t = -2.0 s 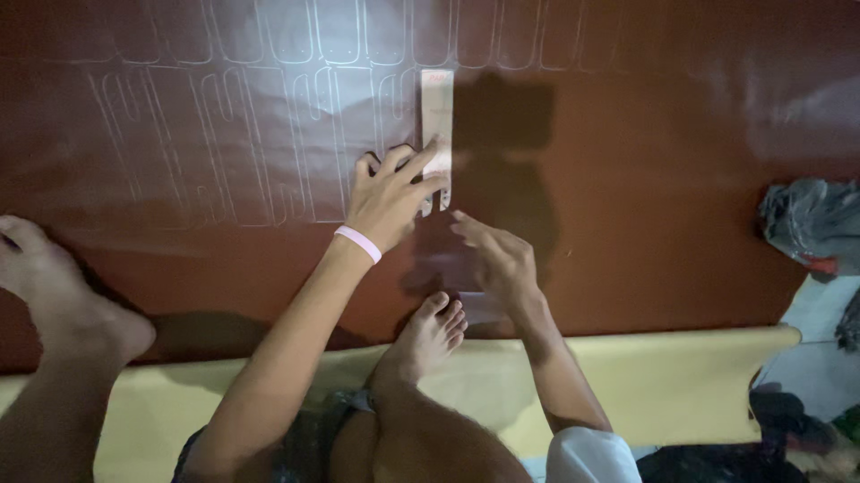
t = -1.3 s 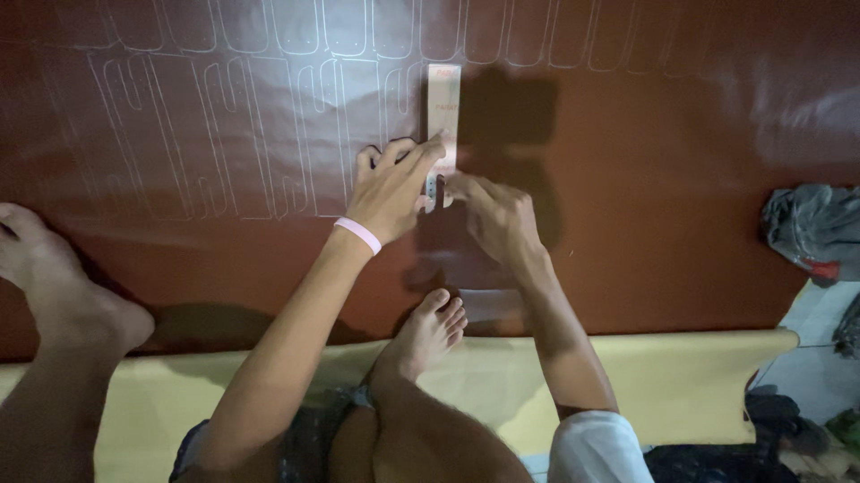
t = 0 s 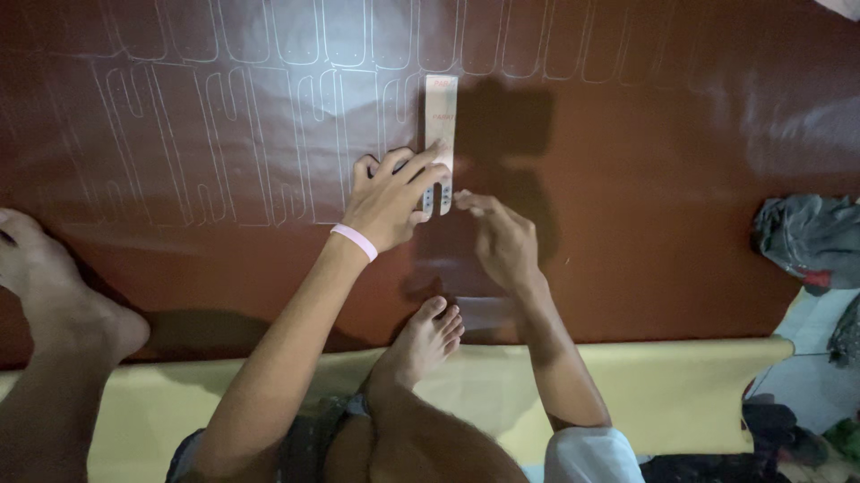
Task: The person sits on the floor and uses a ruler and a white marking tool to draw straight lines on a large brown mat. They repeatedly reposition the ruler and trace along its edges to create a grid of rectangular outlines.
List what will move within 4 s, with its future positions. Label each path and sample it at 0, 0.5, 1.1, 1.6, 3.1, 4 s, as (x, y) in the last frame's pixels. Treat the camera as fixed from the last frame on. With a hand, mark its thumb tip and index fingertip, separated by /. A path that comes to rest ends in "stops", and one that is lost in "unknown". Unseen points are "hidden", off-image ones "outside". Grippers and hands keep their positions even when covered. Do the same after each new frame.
notched beige ruler template: (439, 145) (442, 145) (384, 166) (480, 168) (458, 154) (458, 157)
thin marking pen: (464, 200) (457, 199) (544, 234) hidden hidden (571, 173)
left hand: (420, 221)/(445, 173) (420, 221)/(450, 178) (399, 131)/(378, 120) (445, 206)/(446, 141) (438, 210)/(444, 139) (450, 205)/(462, 169)
right hand: (484, 215)/(463, 198) (473, 215)/(454, 195) (561, 225)/(551, 225) (462, 233)/(497, 180) (460, 222)/(475, 178) (530, 163)/(528, 143)

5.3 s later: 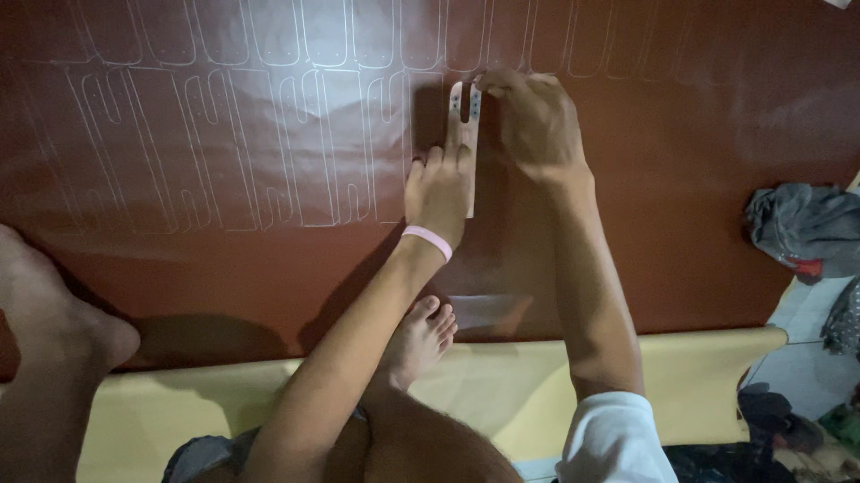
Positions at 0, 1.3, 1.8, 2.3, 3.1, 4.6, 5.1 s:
notched beige ruler template: (464, 148) (458, 145) (460, 142) (459, 140) (456, 142) (392, 167) (484, 145)
thin marking pen: (492, 85) hidden hidden (489, 110) (475, 112) hidden hidden
left hand: (456, 172)/(457, 145) (438, 173)/(464, 109) (444, 168)/(468, 108) (440, 174)/(464, 128) (444, 174)/(458, 136) (419, 131)/(396, 127) (465, 200)/(462, 124)
right hand: (504, 91)/(487, 82) (501, 180)/(487, 147) (505, 237)/(480, 221) (514, 122)/(501, 110) (497, 114)/(479, 104) (570, 168)/(559, 167) (488, 215)/(504, 161)

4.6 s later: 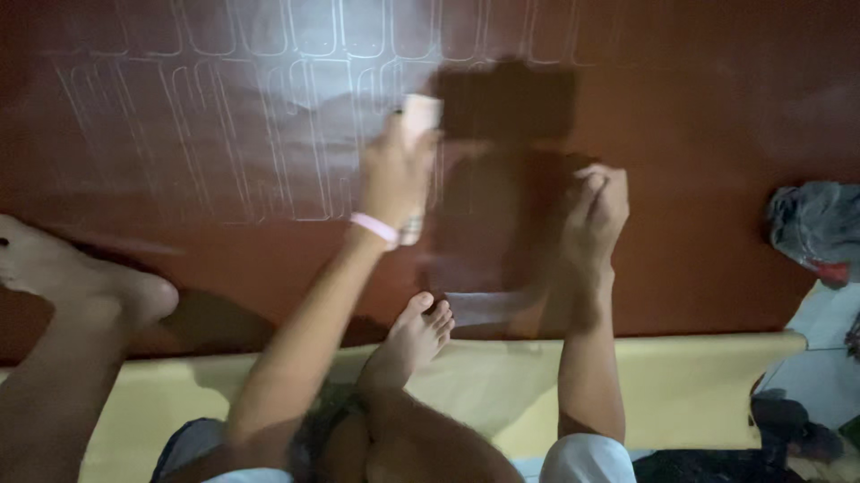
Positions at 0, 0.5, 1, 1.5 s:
notched beige ruler template: (415, 168) (506, 147) (500, 145) (497, 146)
left hand: (443, 134)/(420, 128) (485, 201)/(486, 126) (483, 209)/(490, 128) (480, 210)/(487, 130)
right hand: (592, 173)/(581, 172) (507, 217)/(525, 164) (498, 214)/(516, 166) (496, 216)/(512, 168)

